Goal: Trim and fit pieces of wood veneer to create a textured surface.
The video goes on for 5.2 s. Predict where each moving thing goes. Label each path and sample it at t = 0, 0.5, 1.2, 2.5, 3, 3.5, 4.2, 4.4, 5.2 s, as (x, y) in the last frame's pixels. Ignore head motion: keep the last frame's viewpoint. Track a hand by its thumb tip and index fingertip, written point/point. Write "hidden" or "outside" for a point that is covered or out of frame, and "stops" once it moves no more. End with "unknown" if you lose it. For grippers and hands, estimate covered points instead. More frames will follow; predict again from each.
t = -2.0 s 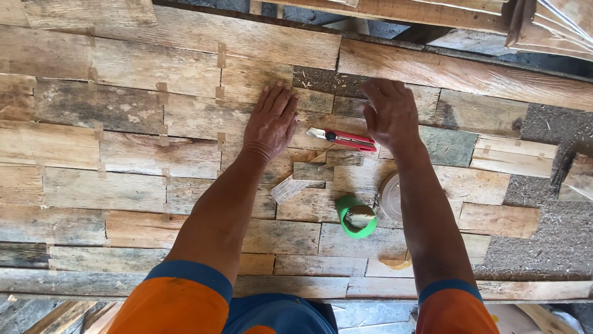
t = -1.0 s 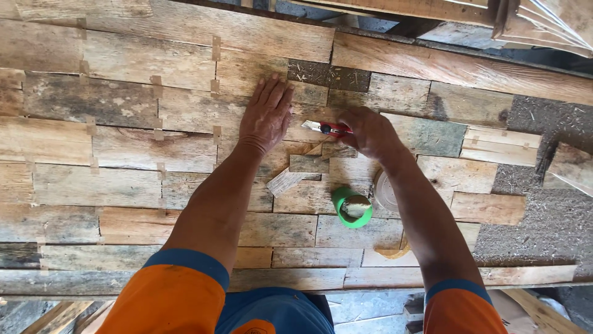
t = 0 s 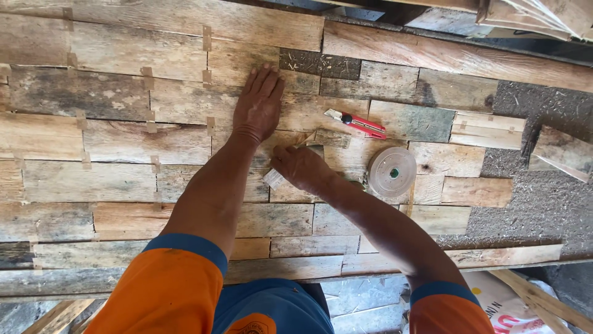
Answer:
short pale veneer strip: (285, 165) (299, 165) (327, 64) (318, 97) (316, 99) (318, 63) (311, 62) (311, 61) (319, 64)
right hand: (288, 166)/(276, 160) (305, 167)/(292, 159) (348, 70)/(362, 65) (329, 113)/(329, 87) (325, 114)/(326, 87) (333, 80)/(332, 55) (323, 79)/(320, 54) (320, 85)/(320, 56) (352, 78)/(359, 64)

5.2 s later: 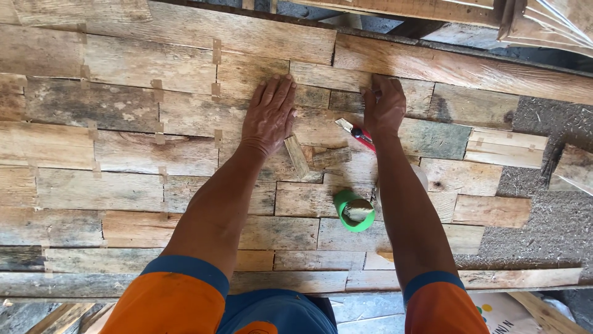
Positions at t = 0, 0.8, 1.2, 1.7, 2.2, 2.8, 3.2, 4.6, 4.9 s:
short pale veneer strip: (332, 78) (331, 76) (333, 77) (344, 79) (345, 80) (343, 78) (342, 78) (338, 78) (333, 75)
left hand: (295, 109)/(294, 80) (295, 110)/(295, 82) (295, 110)/(295, 82) (307, 89)/(311, 64) (304, 87)/(310, 64) (304, 86)/(307, 64) (304, 87)/(304, 64) (305, 83)/(324, 69) (341, 109)/(349, 88)

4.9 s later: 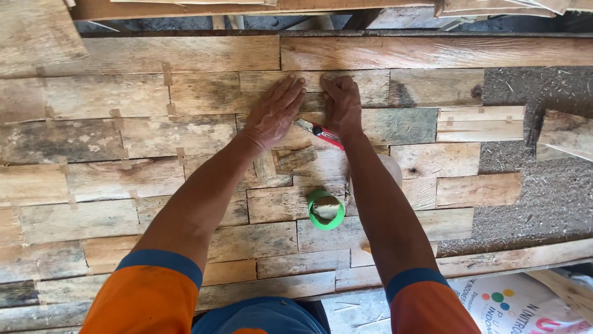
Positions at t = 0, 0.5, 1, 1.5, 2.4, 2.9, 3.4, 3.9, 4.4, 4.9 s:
red utility knife: (323, 135) (329, 134) (346, 112) (337, 102) (313, 67) (311, 60) (307, 56) (308, 58) (309, 52) (334, 55)
left hand: (299, 112)/(303, 90) (309, 115)/(308, 89) (313, 121)/(309, 89) (313, 122)/(308, 88) (309, 118)/(308, 89) (305, 112)/(300, 89) (284, 94)/(289, 82) (279, 74)/(273, 43) (280, 76)/(276, 46) (289, 82)/(286, 49)
right hand: (329, 95)/(321, 77) (323, 149)/(332, 127) (347, 123)/(352, 114) (336, 112)/(340, 105) (318, 74)/(314, 56) (307, 70)/(309, 50) (305, 67)/(308, 52) (307, 67)/(309, 50) (308, 59)/(314, 49) (332, 63)/(331, 55)

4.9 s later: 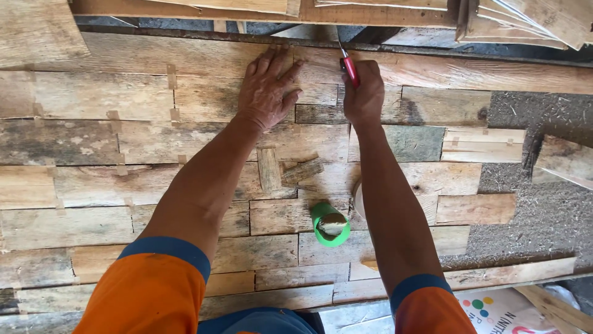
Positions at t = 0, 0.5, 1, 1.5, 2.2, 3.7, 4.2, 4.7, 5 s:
red utility knife: (348, 68) (333, 87) (323, 81) (321, 82) (320, 82) (329, 79) (321, 85) stops
left hand: (302, 93)/(301, 59) (307, 104)/(302, 59) (301, 95)/(302, 59) (301, 94)/(302, 59) (299, 94)/(301, 58) (295, 92)/(299, 61) (298, 90)/(290, 44) (297, 90)/(302, 57) (296, 91)/(302, 59)
right hand: (346, 76)/(347, 68) (335, 93)/(335, 84) (340, 86)/(333, 78) (337, 85)/(331, 77) (340, 87)/(331, 78) (346, 87)/(345, 76) (336, 90)/(331, 80) (335, 85)/(335, 80) (335, 93)/(331, 78)

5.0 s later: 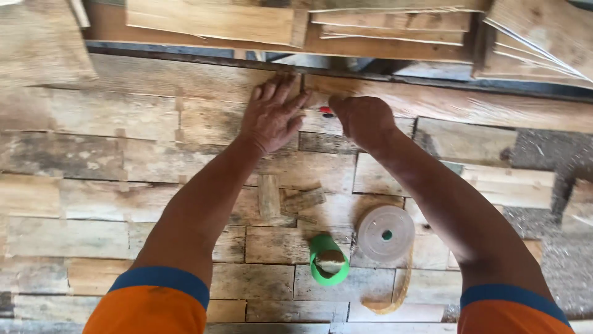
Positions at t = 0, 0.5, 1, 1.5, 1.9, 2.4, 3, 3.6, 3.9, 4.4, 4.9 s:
red utility knife: (327, 111) (350, 116) (368, 116) (325, 111) (311, 117) (335, 114) (384, 120) (374, 131) (373, 129) (352, 121) (322, 114)
long reddish veneer strip: (445, 103) (445, 103) (445, 103) (438, 109) (434, 107) (435, 106) stops
left hand: (302, 119)/(309, 88) (302, 120)/(308, 89) (301, 119)/(307, 88) (301, 120)/(287, 85) (300, 124)/(284, 88) (304, 123)/(296, 83) (307, 123)/(308, 87) (306, 122)/(305, 87) (306, 123)/(304, 86) (307, 128)/(307, 94) (308, 132)/(306, 94)
right hand: (341, 122)/(339, 107) (368, 124)/(366, 116) (378, 121)/(375, 117) (323, 112)/(323, 104) (310, 114)/(311, 106) (324, 122)/(335, 96) (393, 116)/(388, 93) (390, 118)/(385, 100) (391, 118)/(384, 101) (359, 130)/(350, 115) (335, 117)/(318, 104)

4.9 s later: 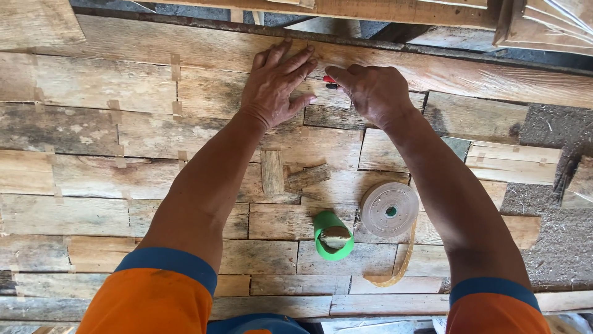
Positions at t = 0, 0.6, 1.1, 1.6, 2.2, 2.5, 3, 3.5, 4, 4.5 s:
red utility knife: (331, 81) (335, 83) (348, 84) (363, 87) (363, 93) (340, 82) (396, 129) (414, 268) (391, 281) (325, 236)
left hand: (316, 101)/(314, 58) (316, 99)/(316, 56) (316, 97)/(315, 58) (314, 95)/(314, 56) (315, 97)/(315, 53) (315, 99)/(313, 56) (316, 95)/(315, 53) (316, 85)/(313, 45) (298, 71)/(292, 29) (254, 155)/(235, 124)
right hand: (345, 85)/(327, 69) (358, 90)/(338, 74) (375, 95)/(349, 76) (380, 91)/(364, 79) (371, 97)/(359, 90) (337, 91)/(339, 83) (388, 132)/(396, 132) (403, 263)/(407, 268) (377, 272)/(378, 276) (297, 235)/(300, 229)

